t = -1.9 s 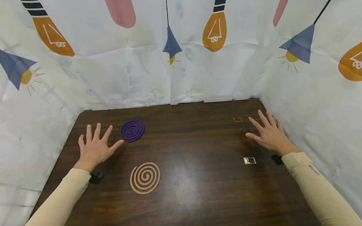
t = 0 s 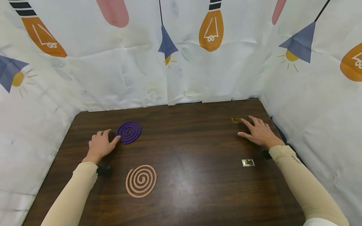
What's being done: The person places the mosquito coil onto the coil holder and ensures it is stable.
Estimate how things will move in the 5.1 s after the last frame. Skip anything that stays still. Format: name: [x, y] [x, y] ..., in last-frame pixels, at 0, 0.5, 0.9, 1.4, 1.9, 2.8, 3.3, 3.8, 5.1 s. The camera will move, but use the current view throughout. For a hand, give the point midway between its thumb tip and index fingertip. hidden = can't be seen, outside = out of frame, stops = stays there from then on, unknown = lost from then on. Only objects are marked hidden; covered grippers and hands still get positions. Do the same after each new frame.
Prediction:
purple mosquito coil: [129, 132] [129, 132] [129, 132] [128, 133] [129, 132] [128, 132] [128, 131] [128, 131] [139, 127]
left hand: [107, 133] [110, 132] [111, 133] [112, 132] [114, 132] [112, 130] [112, 130] [114, 130] [129, 125]

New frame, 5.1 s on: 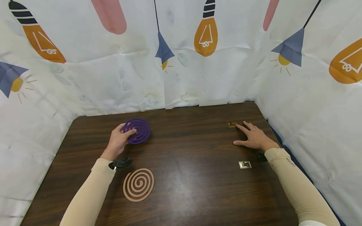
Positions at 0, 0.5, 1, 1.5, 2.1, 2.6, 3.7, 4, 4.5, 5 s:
purple mosquito coil: [136, 131] [141, 130] [146, 132] [151, 132] [159, 131] [164, 127] [178, 124] [181, 124] [188, 124] [193, 123]
left hand: [127, 128] [131, 127] [136, 129] [142, 129] [150, 128] [155, 124] [170, 120] [173, 120] [181, 120] [186, 119]

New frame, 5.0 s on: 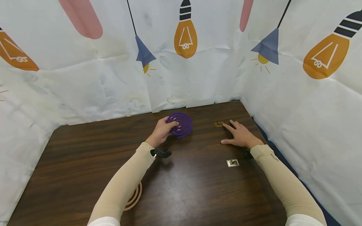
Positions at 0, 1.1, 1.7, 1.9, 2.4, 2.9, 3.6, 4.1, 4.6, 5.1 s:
purple mosquito coil: [179, 125] [190, 123] [195, 122] [197, 121] [202, 121] [204, 121] [209, 121] [212, 121] [215, 121] [218, 121]
left hand: [172, 122] [183, 120] [188, 119] [190, 118] [194, 118] [197, 118] [201, 119] [205, 118] [207, 119] [210, 118]

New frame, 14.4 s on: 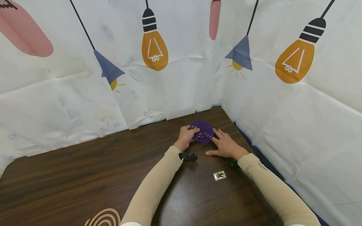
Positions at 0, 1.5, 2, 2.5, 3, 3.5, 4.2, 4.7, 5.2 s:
left hand: [192, 128] [193, 130] [193, 130] [193, 130] [192, 131] [189, 132] [179, 133] [173, 134] [166, 138]

